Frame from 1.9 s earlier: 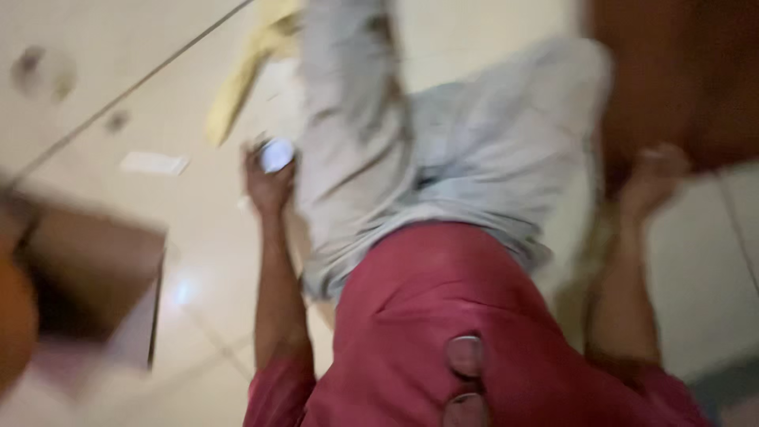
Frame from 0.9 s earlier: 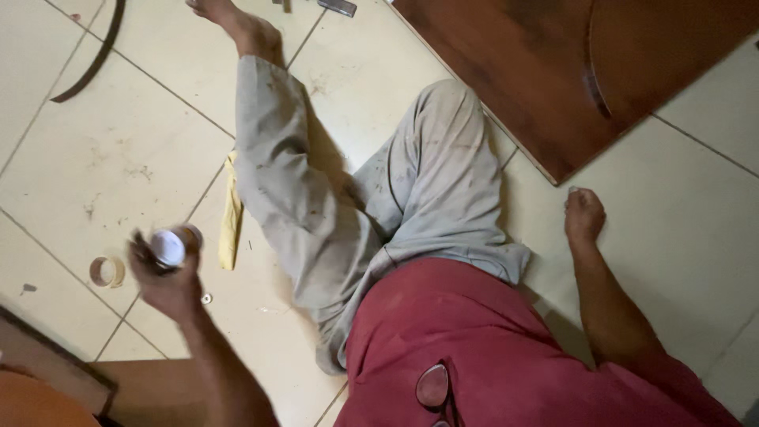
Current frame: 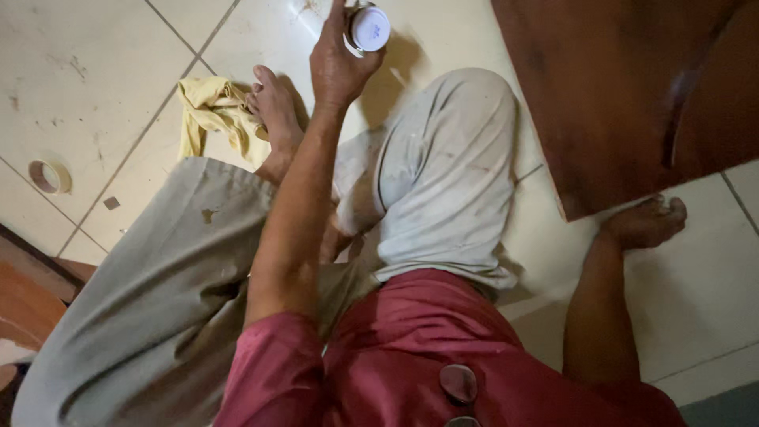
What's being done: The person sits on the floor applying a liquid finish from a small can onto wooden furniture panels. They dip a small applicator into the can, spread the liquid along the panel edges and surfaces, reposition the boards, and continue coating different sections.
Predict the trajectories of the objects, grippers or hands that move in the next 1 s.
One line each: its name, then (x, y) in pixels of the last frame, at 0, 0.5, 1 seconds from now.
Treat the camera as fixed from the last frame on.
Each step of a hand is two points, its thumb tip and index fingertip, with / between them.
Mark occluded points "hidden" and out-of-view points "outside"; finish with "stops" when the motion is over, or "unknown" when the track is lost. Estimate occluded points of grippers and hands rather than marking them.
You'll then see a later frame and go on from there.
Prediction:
small metal can: (362, 34) (347, 33) (360, 16)
round white can lid: (371, 28) (350, 29) (358, 9)
left hand: (381, 41)/outside (355, 41)/(331, 27) (329, 35)/(292, 10)
right hand: (679, 207)/(678, 197) (685, 198)/(692, 198) (713, 199)/(724, 196)

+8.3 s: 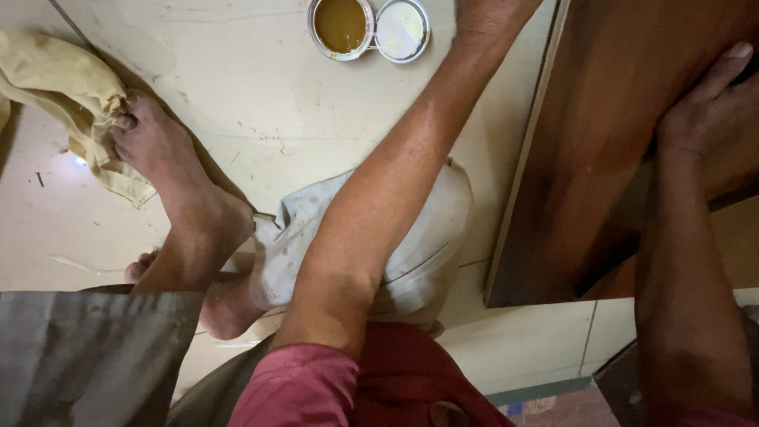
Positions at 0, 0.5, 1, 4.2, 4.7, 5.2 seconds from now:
thin applicator stick: hidden hidden hidden hidden (541, 31) (539, 49)
right hand: (736, 59)/(749, 39) (731, 55)/(734, 42) (728, 57)/(720, 38) (731, 63)/(749, 33) (724, 67)/(738, 43) (732, 61)/outside

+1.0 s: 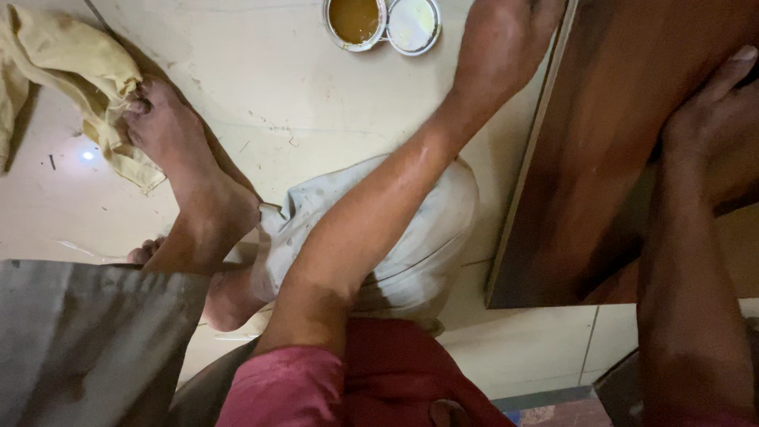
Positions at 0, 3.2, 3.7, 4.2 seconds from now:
thin applicator stick: hidden hidden (558, 31) (556, 48)
left hand: outside/(541, 2) (557, 26)/(565, 1) (545, 53)/(556, 24) (543, 97)/(556, 69)
right hand: (741, 65)/(733, 47) (745, 71)/outside (738, 74)/(752, 52) (745, 70)/outside

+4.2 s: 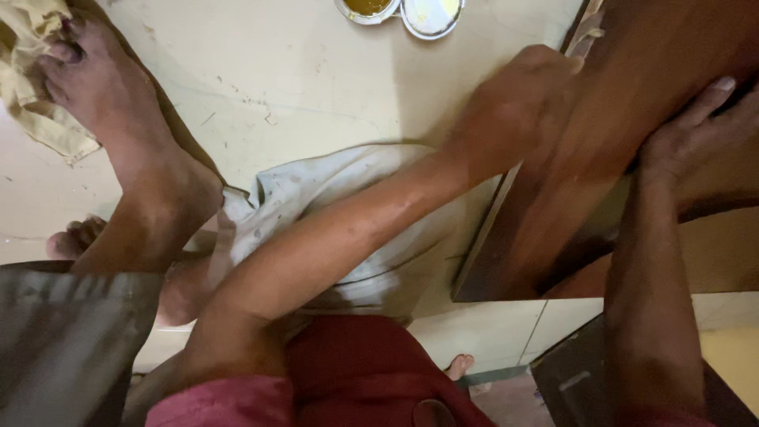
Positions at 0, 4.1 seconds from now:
thin applicator stick: (585, 38) (532, 47)
left hand: (560, 91)/(581, 62) (522, 57)/(523, 45)
right hand: (725, 89)/outside (687, 93)/(669, 71)

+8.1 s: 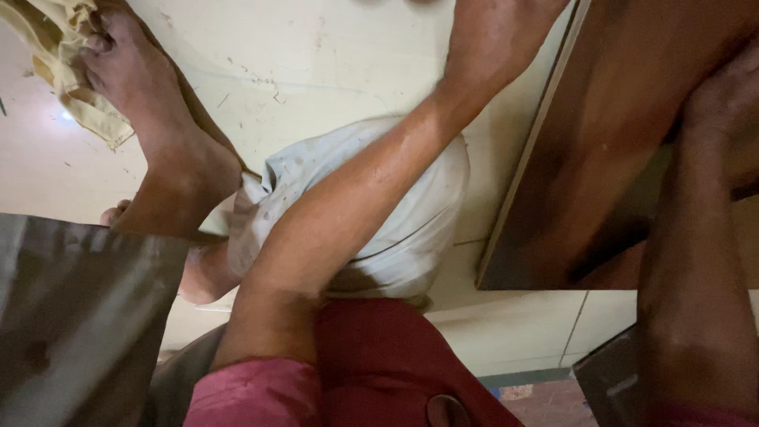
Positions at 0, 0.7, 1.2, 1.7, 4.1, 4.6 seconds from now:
thin applicator stick: hidden (547, 8) (557, 17) (559, 54) hidden (548, 71)
left hand: outside/(538, 4) (556, 3)/(552, 3) (561, 25)/outside (538, 90)/(550, 54) unknown
right hand: (756, 38)/outside (749, 33)/outside outside outside outside outside

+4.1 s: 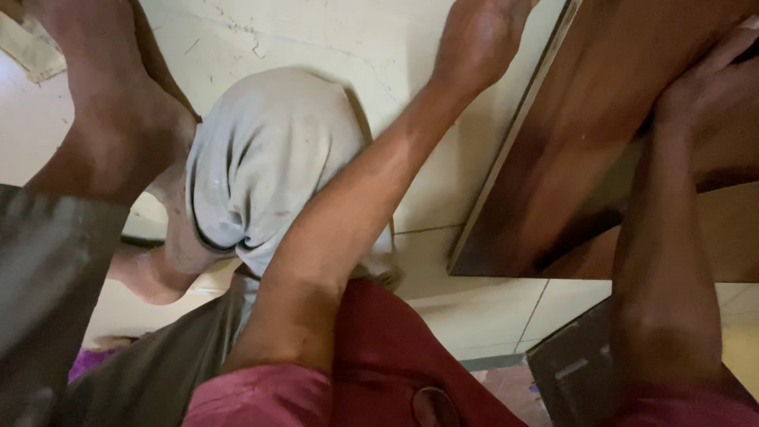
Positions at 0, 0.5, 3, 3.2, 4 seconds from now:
thin applicator stick: hidden (536, 51) (525, 41) (529, 37) (542, 27)
right hand: (754, 23)/(737, 9) (754, 24)/(736, 20) (757, 24)/(727, 10) (758, 26)/(757, 11) outside/(755, 2)

